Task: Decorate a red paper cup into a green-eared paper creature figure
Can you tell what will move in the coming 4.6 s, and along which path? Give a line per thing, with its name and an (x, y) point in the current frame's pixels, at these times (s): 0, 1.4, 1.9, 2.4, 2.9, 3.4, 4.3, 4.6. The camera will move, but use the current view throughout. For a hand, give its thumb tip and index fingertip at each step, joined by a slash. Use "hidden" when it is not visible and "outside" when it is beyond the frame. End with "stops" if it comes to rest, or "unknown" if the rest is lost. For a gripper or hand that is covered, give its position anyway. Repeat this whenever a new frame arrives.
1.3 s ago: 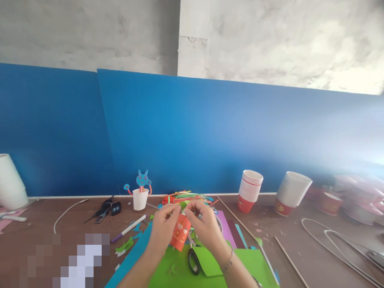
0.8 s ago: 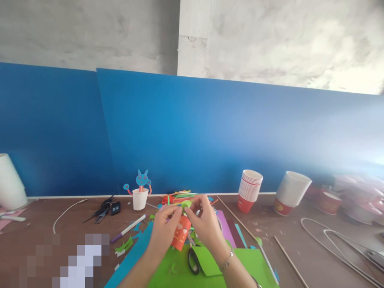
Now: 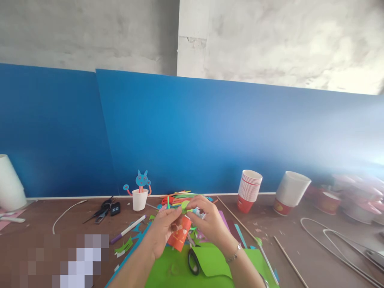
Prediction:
red paper cup with green head and straw arms: (179, 233) (182, 217) (184, 218) (184, 219) (184, 219) (182, 217) (180, 216) (183, 220)
small green paper circle: (185, 205) (205, 197) (205, 197) (205, 198) (205, 197) (204, 198) (197, 197) (201, 199)
left hand: (184, 206)/(182, 219) (186, 215)/(173, 209) (186, 214)/(175, 209) (186, 215)/(175, 209) (186, 215)/(174, 209) (184, 212)/(173, 208) (185, 215)/(170, 209) (187, 221)/(174, 209)
right hand: (190, 213)/(187, 213) (207, 198)/(203, 198) (205, 198)/(203, 197) (204, 198)/(204, 197) (204, 199)/(204, 196) (204, 196)/(204, 187) (198, 200)/(196, 199) (198, 202)/(200, 211)

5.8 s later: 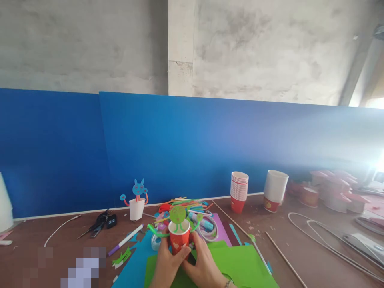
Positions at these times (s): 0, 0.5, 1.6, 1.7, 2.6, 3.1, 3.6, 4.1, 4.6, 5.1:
red paper cup with green head and straw arms: (179, 239) (178, 245) (172, 240) (172, 239) (170, 232) stops
white tape roll: (208, 228) (208, 228) (208, 228) (208, 228) (208, 228) (207, 227) (197, 227) (195, 229) (192, 230) (189, 237)
small green paper circle: hidden hidden (174, 272) (174, 272) (190, 236) hidden hidden hidden hidden hidden
small green paper circle: (200, 218) (193, 219) (190, 217) (189, 217) (185, 217) stops
left hand: (186, 245)/(175, 230) (181, 241)/(174, 225) (172, 229)/(163, 225) unknown
right hand: (185, 257)/(184, 234) (183, 267)/(181, 239) (189, 255)/(185, 256) (178, 275)/(179, 272) (196, 229)/(193, 239) (207, 234)/(205, 234) (196, 238)/(193, 240) (194, 243)/(188, 241) (191, 248)/(187, 250) (188, 245)/(188, 252)

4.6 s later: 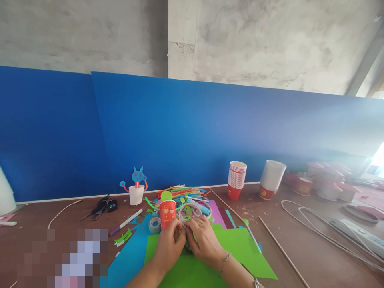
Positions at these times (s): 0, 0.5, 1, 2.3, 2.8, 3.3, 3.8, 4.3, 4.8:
white tape roll: (190, 214) (187, 221) (201, 209) (204, 215) stops
left hand: (185, 229)/(183, 235) (183, 230)/(187, 232) (178, 220)/(178, 226) (176, 214)/(182, 213) (176, 216)/(184, 212) (187, 234)/(191, 219) (186, 235)/(190, 219) (188, 223)/(185, 228) (188, 223)/(183, 231)
right hand: (189, 230)/(184, 232) (185, 227)/(186, 234) (199, 215)/(196, 219) (192, 224)/(191, 229) (187, 233)/(183, 231) (194, 216)/(201, 211) (194, 217)/(200, 211) (189, 220)/(194, 213) (188, 222)/(189, 227)

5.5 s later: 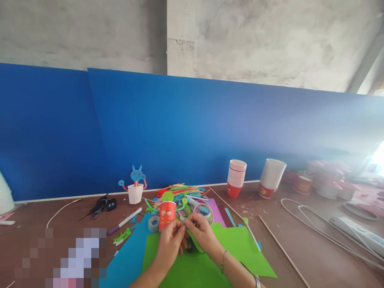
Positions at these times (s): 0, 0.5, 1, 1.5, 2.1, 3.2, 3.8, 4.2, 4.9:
small green paper circle: (183, 222) (186, 222) (183, 223) (183, 221) (183, 224) (180, 218) (182, 216) (178, 209) (184, 201)
left hand: (189, 224)/(186, 232) (187, 223)/(185, 229) (185, 221)/(182, 231) (183, 219)/(182, 229) (184, 227)/(186, 232) (178, 217)/(179, 226) (177, 223)/(184, 221) (175, 209)/(175, 219) (151, 197)/(151, 201)
right hand: (184, 219)/(189, 228) (187, 216)/(189, 229) (184, 222)/(188, 233) (186, 219)/(189, 227) (185, 224)/(185, 231) (191, 221)/(194, 228) (183, 211)/(187, 222) (176, 208)/(181, 214) (183, 198)/(185, 203)

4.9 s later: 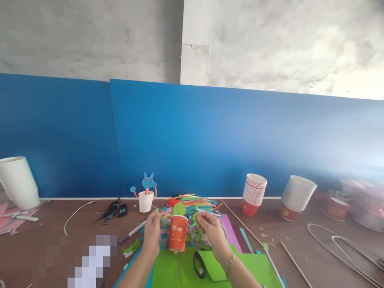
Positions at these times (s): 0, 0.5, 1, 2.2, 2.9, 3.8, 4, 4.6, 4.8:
red paper cup with green head and straw arms: (178, 234) (181, 236) (181, 236) (184, 238) (178, 236) (181, 241) (182, 242) (180, 233) (184, 227)
small green paper circle: (196, 218) (185, 217) (180, 210) (179, 210) (170, 210) hidden hidden (169, 206) (171, 204)
left hand: (161, 208)/(161, 211) (170, 211)/(172, 211) (176, 212)/(176, 211) (181, 213)/(182, 211) (170, 208)/(170, 214) (174, 208)/(175, 216) (177, 209)/(177, 212) (178, 210)/(174, 201) unknown
right hand: (195, 215)/(196, 220) (184, 215)/(186, 219) (182, 207)/(182, 210) (183, 209)/(180, 208) (200, 215)/(205, 226) (186, 210)/(190, 220) (188, 210)/(190, 220) (190, 208)/(192, 215) (193, 205)/(195, 212)

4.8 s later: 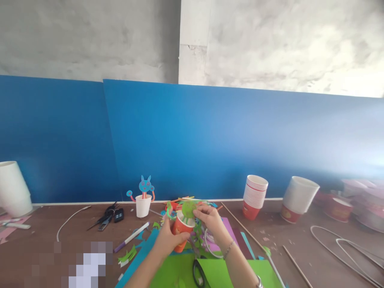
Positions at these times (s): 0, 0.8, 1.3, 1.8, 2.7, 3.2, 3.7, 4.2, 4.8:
red paper cup with green head and straw arms: (182, 233) (180, 228) (181, 226) (182, 230) (186, 242) (182, 221) (186, 220) stops
small green paper circle: (169, 208) (158, 206) (174, 216) (174, 215) (167, 210) (162, 206) (168, 206) (166, 202) (169, 202)
small green paper circle: hidden hidden hidden hidden hidden (204, 203) (202, 196) (203, 197) (198, 194)
right hand: (192, 209)/(194, 216) (197, 203)/(198, 201) (194, 238)/(178, 225) (195, 241)/(182, 230) (190, 224)/(182, 224) (193, 205)/(192, 209) (193, 207)/(192, 203) (187, 212)/(197, 197) (187, 221)/(194, 196)

